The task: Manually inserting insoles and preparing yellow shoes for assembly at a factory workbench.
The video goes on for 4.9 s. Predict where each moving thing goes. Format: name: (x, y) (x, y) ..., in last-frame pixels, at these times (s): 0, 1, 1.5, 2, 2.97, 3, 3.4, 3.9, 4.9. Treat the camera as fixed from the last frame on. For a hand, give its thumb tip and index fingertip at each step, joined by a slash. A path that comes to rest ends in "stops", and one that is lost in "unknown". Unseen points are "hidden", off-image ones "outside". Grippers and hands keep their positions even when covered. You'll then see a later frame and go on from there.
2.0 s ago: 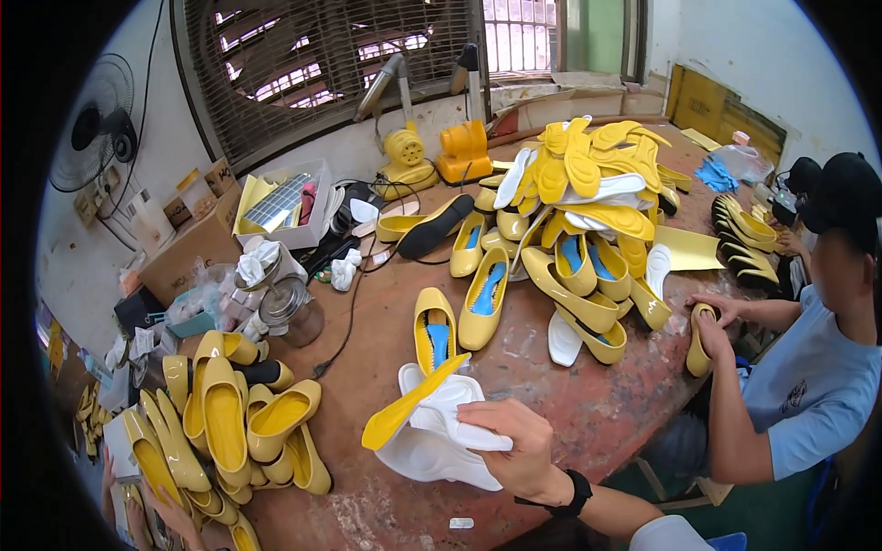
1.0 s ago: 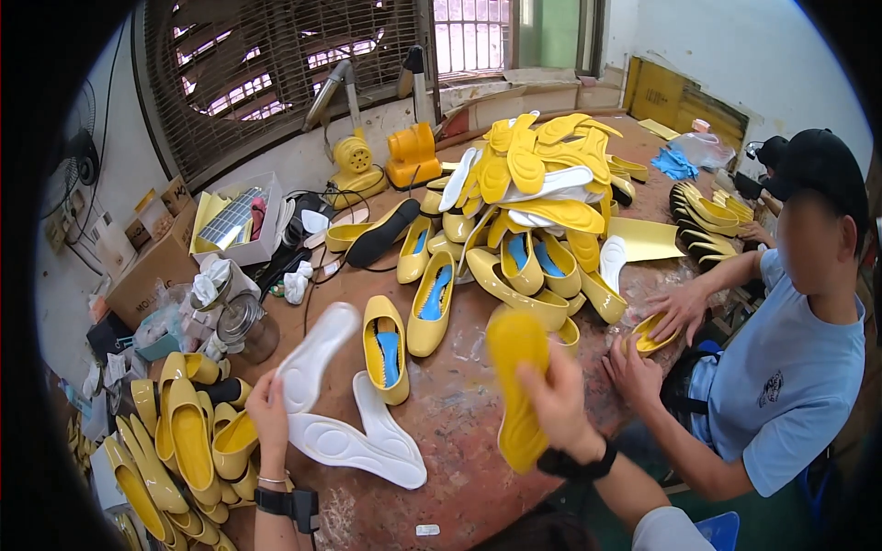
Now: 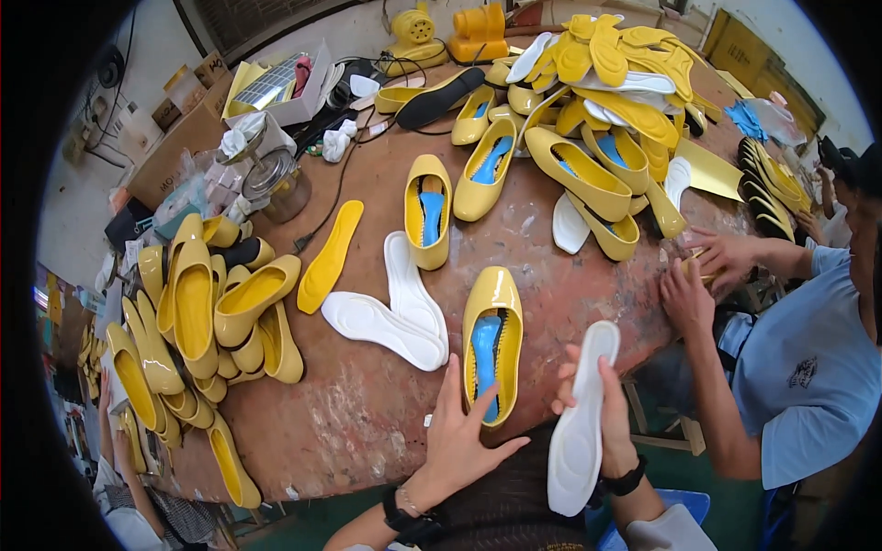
yellow and white insole: (583, 417) (539, 376) (510, 392) (450, 420) (443, 421) (442, 422) (443, 393) (473, 419) (463, 401)
yellow flat shoe: (492, 344) (386, 390) (417, 421) (416, 411) (415, 413) (415, 414) (424, 402) (456, 372) (451, 375)
left hand: (513, 432)/(500, 383) (352, 446)/(361, 431) (380, 464)/(381, 447) (413, 475)/(322, 428) (376, 444)/(370, 432) (374, 443)/(369, 434) (436, 460)/(412, 430) (486, 477)/(473, 459) (495, 466)/(478, 457)
right hand: (600, 360)/(570, 349) (549, 366)/(532, 345) (504, 418)/(488, 398) (404, 452)/(390, 435) (397, 458)/(379, 446) (400, 457)/(384, 445) (453, 382)/(440, 363) (474, 437)/(458, 414) (455, 393)/(447, 364)

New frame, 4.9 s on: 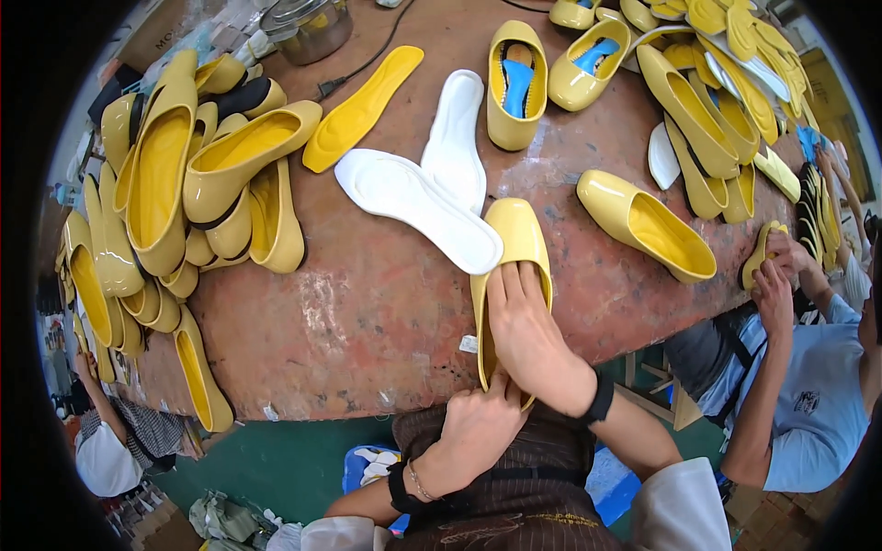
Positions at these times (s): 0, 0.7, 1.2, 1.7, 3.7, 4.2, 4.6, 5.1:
yellow and white insole: (362, 109) (362, 109) (362, 109) (362, 109) (516, 195) (674, 133) (671, 301) (742, 414)
yellow flat shoe: (646, 226) (646, 226) (655, 238) (459, 312) hidden hidden hidden hidden
yellow flat shoe: (688, 112) (688, 112) (688, 112) (688, 112) (688, 112) (714, 136) (688, 133) (656, 193)
left hand: (525, 407)/(507, 394) (522, 408)/(514, 361) (483, 354)/(474, 305) (483, 401)/(469, 333) (355, 262)/(306, 166) (436, 232)/(446, 201) (620, 240)/(625, 166) (633, 242)/(614, 231)
right hand: (502, 312)/(500, 273) (488, 299)/(489, 289) (687, 288)/(693, 287) (493, 460)/(486, 442) (580, 242)/(554, 207) (696, 158)/(691, 128) (675, 365)/(675, 321) (753, 383)/(744, 327)

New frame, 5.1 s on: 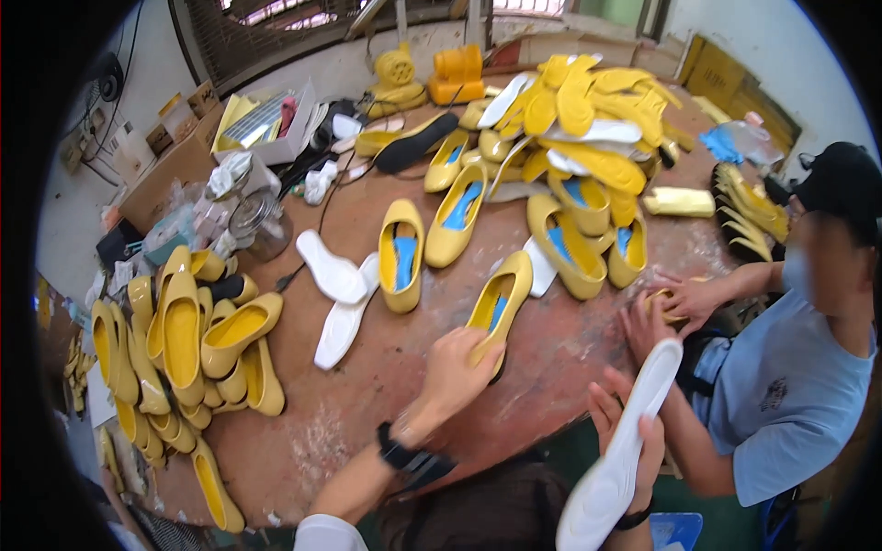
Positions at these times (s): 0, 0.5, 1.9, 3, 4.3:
yellow and white insole: (623, 448) (521, 411) (464, 406) (410, 457) (410, 438)
yellow flat shoe: (498, 306) (393, 443) (382, 448) (380, 441) (377, 438)
left hand: (502, 347)/(487, 344) (394, 494)/(383, 471) (400, 460)/(393, 439) (379, 499)/(291, 469) (363, 475)/(348, 464)
right hand: (646, 415)/(627, 371) (546, 379)/(495, 377) (455, 434)/(433, 412) (373, 486)/(366, 480) (400, 473)/(386, 465)

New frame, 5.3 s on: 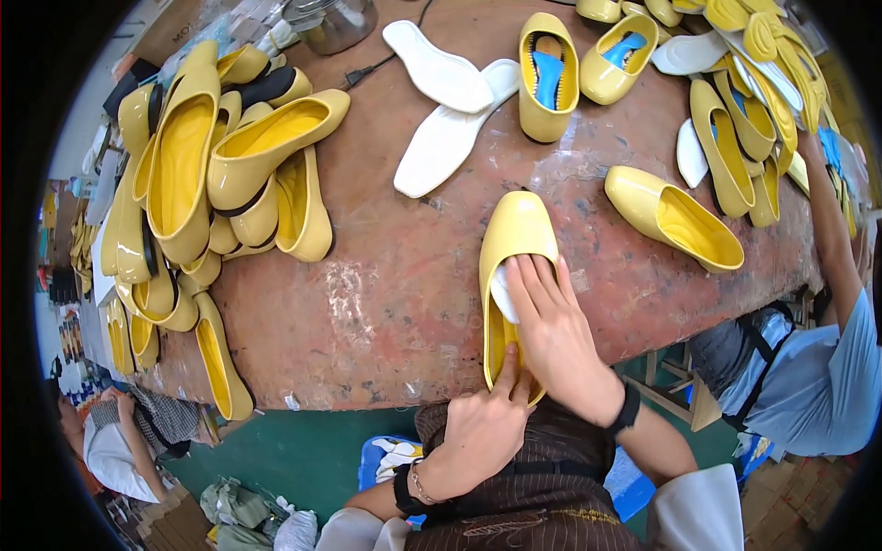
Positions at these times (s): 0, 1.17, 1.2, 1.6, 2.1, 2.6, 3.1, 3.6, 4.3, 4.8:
yellow and white insole: (510, 314) (503, 324) (507, 321) (516, 309) (491, 284) hidden hidden hidden hidden hidden
yellow and white insole: (448, 135) (448, 135) (448, 135) (448, 135) (448, 135) (460, 139) (555, 226) (702, 157) (668, 341) (533, 336)
yellow flat shoe: (518, 287) (500, 291) (502, 288) (516, 290) (482, 254) (99, 225) hidden hidden hidden hidden
yellow flat shoe: (674, 219) (674, 219) (674, 219) (682, 222) (434, 259) (72, 202) (141, 158) (109, 178) stops
yellow flat shoe: (721, 146) (721, 146) (721, 146) (721, 146) (721, 146) (721, 146) (721, 146) (717, 157) (506, 302) (455, 337)
left hand: (526, 409)/(521, 372) (526, 406)/(525, 367) (525, 404)/(524, 364) (493, 339)/(470, 289) (441, 351)/(442, 307) (69, 251)/(73, 226) (117, 209)/(117, 204) (282, 263)/(224, 213) (465, 377)/(461, 362) (446, 406)/(340, 344)
right hand: (523, 315)/(518, 263) (490, 287)/(488, 271) (490, 286)/(487, 269) (715, 275)/(716, 271) (470, 427)/(452, 397) (433, 204)/(437, 167) (562, 264)/(576, 215) (703, 217)/(706, 185) (682, 352)/(660, 252) (475, 380)/(451, 345)

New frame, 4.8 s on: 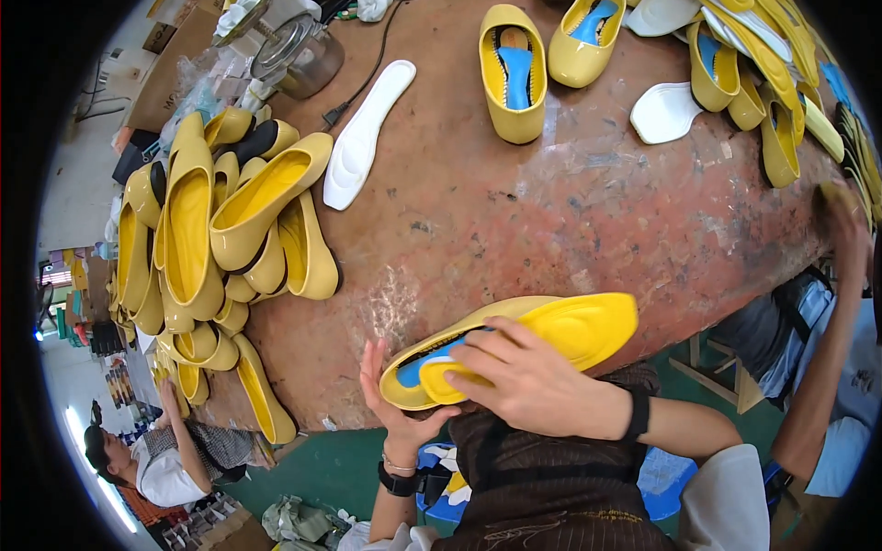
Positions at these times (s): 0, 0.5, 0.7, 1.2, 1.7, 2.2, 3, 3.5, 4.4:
yellow and white insole: (531, 347) (482, 356) (481, 361) (482, 353) (508, 317) (510, 332) (512, 326) (516, 323) (504, 321)
yellow flat shoe: (462, 353) (473, 351) (470, 353) (480, 346) (509, 313) (512, 292) (514, 298) (515, 297) (499, 298)
left hand: (464, 417)/(356, 370) (474, 416)/(348, 382) (474, 417)/(355, 378) (418, 380)/(414, 367) (522, 405)/(499, 370) (534, 410)/(522, 386) (543, 412)/(528, 388) (538, 414)/(530, 379) (480, 332)/(464, 306)
right hand: (482, 393)/(453, 362) (448, 394)/(427, 373) (450, 396)/(432, 373) (448, 390)/(426, 376) (527, 246)/(522, 224) (513, 340)/(498, 304) (503, 320)/(494, 264) (506, 290)/(507, 265) (644, 152)/(643, 130)

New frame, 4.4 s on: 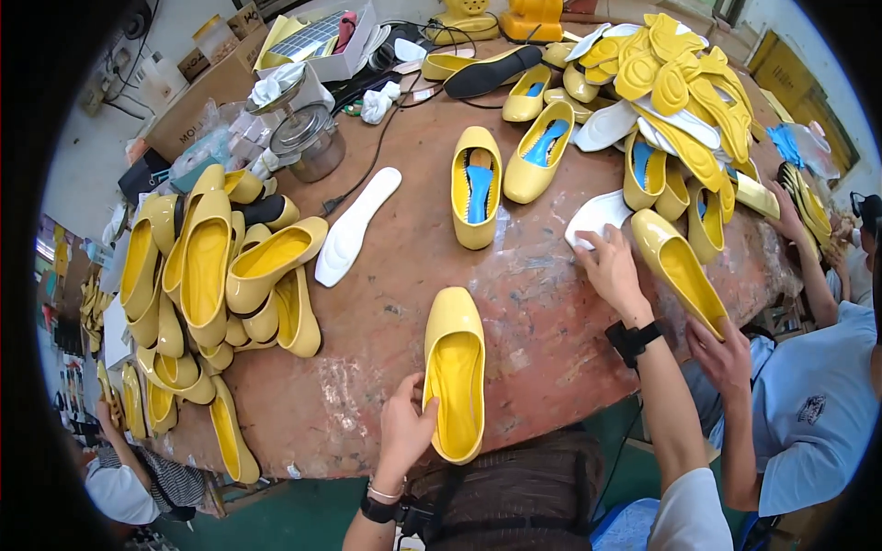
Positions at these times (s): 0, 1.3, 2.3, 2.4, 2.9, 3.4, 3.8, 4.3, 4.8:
yellow and white insole: (456, 388) (433, 388) hidden hidden hidden hidden hidden hidden hidden
yellow and white insole: (598, 220) (542, 320) (542, 320) (542, 320) (530, 296) (557, 305) (642, 355) (479, 398) (452, 413)
yellow flat shoe: (453, 373) (431, 370) (138, 419) (133, 393) hidden hidden hidden hidden hidden
yellow flat shoe: (679, 271) (628, 288) (111, 427) (102, 400) (131, 363) hidden hidden hidden hidden
yellow flat shoe: (644, 168) (644, 168) (591, 234) (513, 275) (437, 303) (441, 299) (458, 370) (423, 412) (446, 416)
left hand: (436, 399)/(423, 378) (421, 401)/(408, 371) (153, 449)/(132, 446) (132, 411)/(112, 409) (141, 358)/(128, 343) (497, 374)/(473, 348) (425, 448)/(416, 447) (425, 455)/(351, 405) (429, 460)/(342, 409)
right hand: (580, 252)/(581, 234) (640, 330)/(633, 330) (591, 260)/(598, 249) (524, 351)/(523, 336) (552, 313)/(574, 272) (547, 316)/(549, 283) (650, 343)/(641, 308) (445, 436)/(427, 413) (416, 441)/(396, 421)

